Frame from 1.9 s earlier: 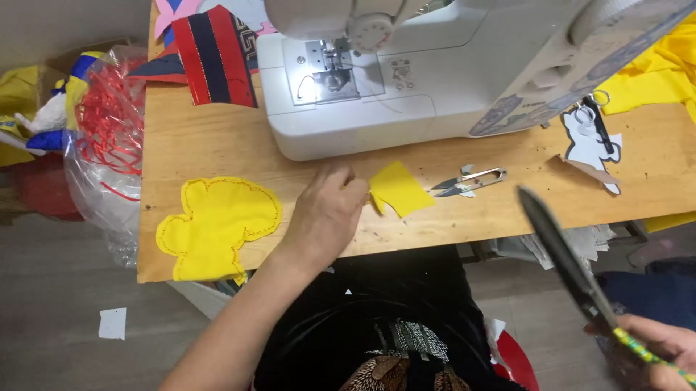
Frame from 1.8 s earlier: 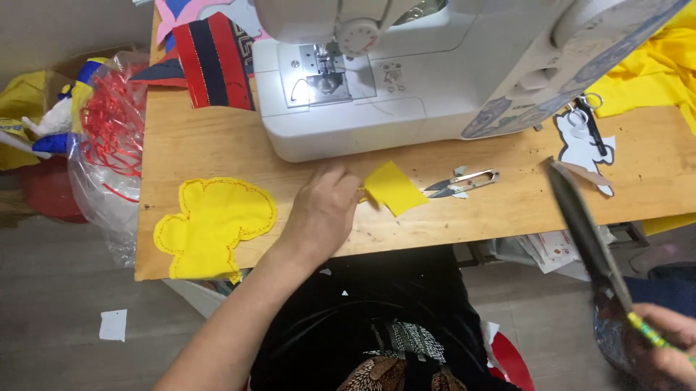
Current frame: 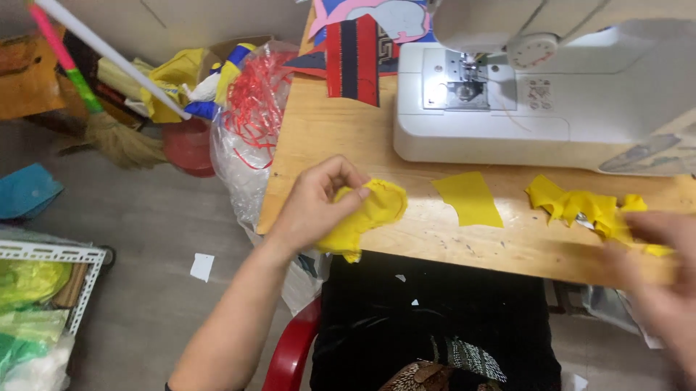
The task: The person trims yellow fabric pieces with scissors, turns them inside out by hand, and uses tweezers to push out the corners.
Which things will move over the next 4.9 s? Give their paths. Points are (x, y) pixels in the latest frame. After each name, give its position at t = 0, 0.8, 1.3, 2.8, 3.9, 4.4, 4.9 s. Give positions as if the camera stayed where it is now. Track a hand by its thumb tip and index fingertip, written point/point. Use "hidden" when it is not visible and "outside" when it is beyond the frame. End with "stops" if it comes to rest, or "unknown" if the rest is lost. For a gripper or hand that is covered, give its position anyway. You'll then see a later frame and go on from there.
yellow fabric shape with red stitching: (361, 215) (507, 278) (519, 265) (543, 223) (557, 213) (550, 213) (558, 217)
left hand: (366, 194)/(360, 189) (507, 262)/(503, 221) (498, 212)/(506, 193) (535, 219)/(537, 216) (528, 219)/(534, 204) (499, 194)/(499, 187) (500, 194)/(521, 199)
right hand: (573, 256)/(583, 226) (524, 279)/(527, 281) (555, 267)/(558, 270) (599, 267)/(602, 258) (605, 269)/(620, 262) (592, 241)/(615, 241) (605, 234)/(627, 236)

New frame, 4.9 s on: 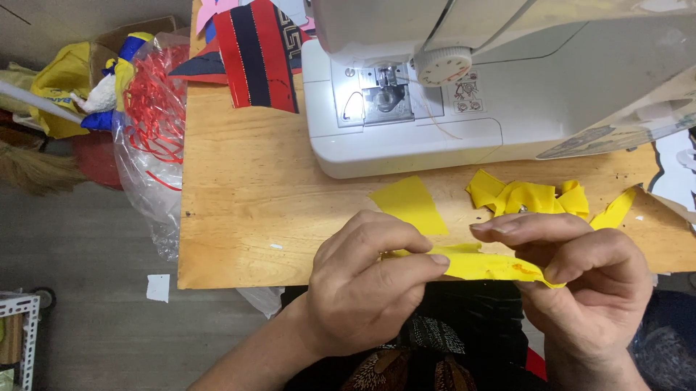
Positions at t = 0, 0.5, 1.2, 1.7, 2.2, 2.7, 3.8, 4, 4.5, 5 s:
yellow fabric shape with red stitching: (484, 266) (488, 275) (489, 276) (469, 266) (469, 271) (474, 267) (313, 234) (298, 235) (302, 222) (313, 223)
left hand: (416, 258)/(438, 264) (430, 289)/(434, 296) (449, 268)/(448, 274) (427, 244)/(434, 241) (429, 262)/(432, 220) (418, 259)/(436, 270) (271, 216)/(268, 213) (258, 219)/(250, 210) (319, 251)/(314, 254) (325, 247)/(320, 254)
right hand: (533, 282)/(555, 278) (542, 292)/(569, 283) (516, 259)/(541, 245) (510, 240)/(515, 219) (515, 243)/(510, 224) (537, 271)/(514, 262) (459, 230)/(458, 218) (429, 244)/(427, 237) (392, 261)/(387, 253) (341, 261)/(346, 237)

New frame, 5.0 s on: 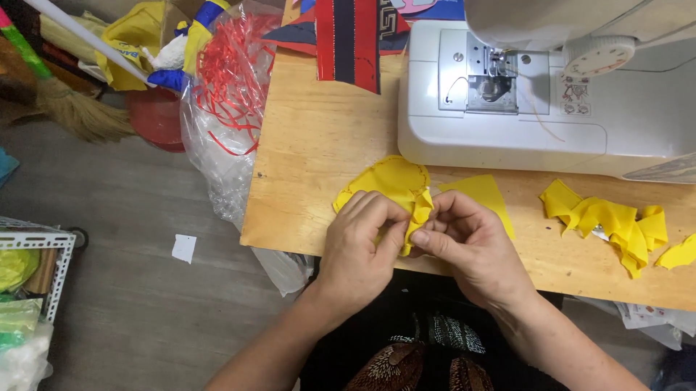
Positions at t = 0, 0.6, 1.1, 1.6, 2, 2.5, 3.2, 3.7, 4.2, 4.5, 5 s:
yellow fabric shape with red stitching: (394, 198) (419, 204) (423, 202) (429, 211) (428, 212) (426, 206) (427, 207) (445, 211) (455, 211) (455, 217) (467, 218)
left hand: (405, 223)/(399, 228) (404, 206)/(403, 217) (432, 224)/(422, 220) (433, 224)/(429, 223) (429, 217)/(424, 219) (424, 219)/(415, 211) (447, 244)/(449, 247) (440, 236)/(434, 237) (439, 231)/(432, 230) (446, 230)/(434, 225) (482, 254)/(464, 253)
right hand: (416, 240)/(423, 218) (442, 237)/(447, 223) (443, 231)/(440, 206) (443, 241)/(443, 207) (447, 236)/(444, 205) (448, 222)/(450, 215) (439, 233)/(459, 219) (441, 232)/(476, 230) (453, 228)/(480, 225) (455, 234)/(477, 214) (455, 230)/(486, 217)

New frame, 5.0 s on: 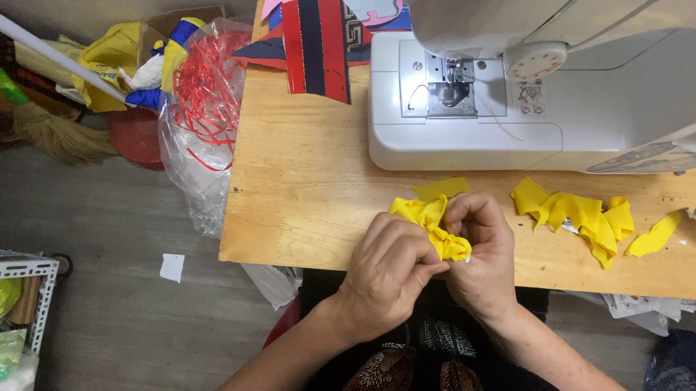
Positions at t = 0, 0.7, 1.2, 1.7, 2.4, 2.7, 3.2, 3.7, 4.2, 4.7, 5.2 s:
yellow fabric shape with red stitching: (433, 226) (438, 227) (458, 234) (503, 245) (515, 244) (511, 241) (516, 236) (496, 234) (489, 237) (494, 242) (487, 220)
left hand: (446, 262)/(430, 261) (450, 266)/(448, 259) (464, 308)/(482, 295) (475, 271)/(468, 266) (481, 272)/(477, 257) (469, 269)/(460, 241) (468, 248)/(462, 221) (455, 224)/(453, 224) (438, 211)/(434, 207) (381, 181)/(381, 180) (427, 210)/(433, 172)
right hand: (425, 238)/(453, 224) (428, 239)/(463, 234) (443, 225)/(449, 202) (459, 231)/(483, 220) (472, 232)/(489, 217) (469, 241)/(491, 221) (492, 231)/(507, 222) (456, 230)/(473, 220) (475, 255)/(485, 227) (491, 270)/(495, 236) (495, 245)/(491, 206)

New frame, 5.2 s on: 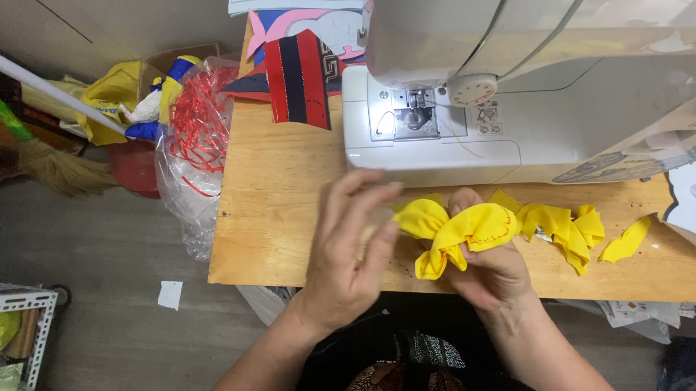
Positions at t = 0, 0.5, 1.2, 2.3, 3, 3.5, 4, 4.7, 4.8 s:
yellow fabric shape with red stitching: (452, 231) (433, 245) (429, 223) (353, 202) (406, 249) (406, 246) (421, 243) (429, 251) (427, 251)
left hand: (391, 224)/(397, 189) (394, 225)/(391, 221) (400, 231)/(390, 226) (359, 226)/(343, 215) (396, 275)/(386, 274) (363, 253)/(346, 255) (410, 251)/(415, 227) (420, 246)/(413, 247) (424, 246)/(415, 247)
right hand: (460, 254)/(457, 218) (439, 265)/(435, 235) (452, 268)/(457, 192) (469, 248)/(481, 236) (451, 223)/(433, 213) (463, 249)/(464, 244) (444, 272)/(460, 258) (459, 235)/(465, 227) (454, 240)/(457, 232)

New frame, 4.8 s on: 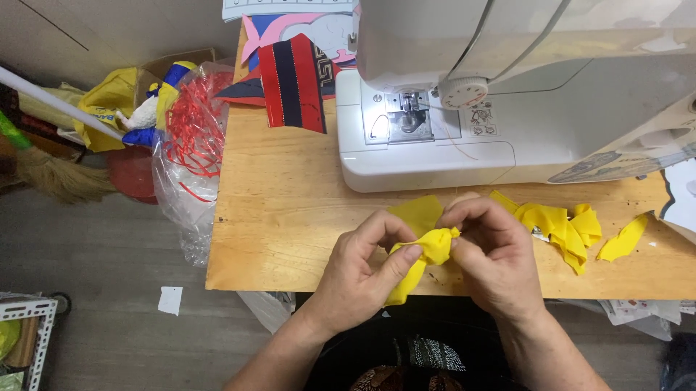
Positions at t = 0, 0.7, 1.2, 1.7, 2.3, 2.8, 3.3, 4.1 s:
yellow fabric shape with red stitching: (422, 254) (423, 253) (438, 252) (440, 249) (455, 248) (458, 259) (457, 269) (455, 271)
left hand: (418, 249)/(410, 250) (416, 256)/(404, 229) (437, 273)/(422, 229) (423, 249)/(414, 247) (445, 275)/(448, 276) (455, 286)/(443, 279) (450, 261)/(438, 258) (468, 266)/(447, 237)
right hand: (449, 242)/(452, 234) (452, 241)/(464, 237) (465, 231)/(481, 228) (442, 241)/(475, 245) (456, 235)/(487, 246) (450, 263)/(487, 260) (458, 257)/(483, 249) (446, 267)/(459, 246)

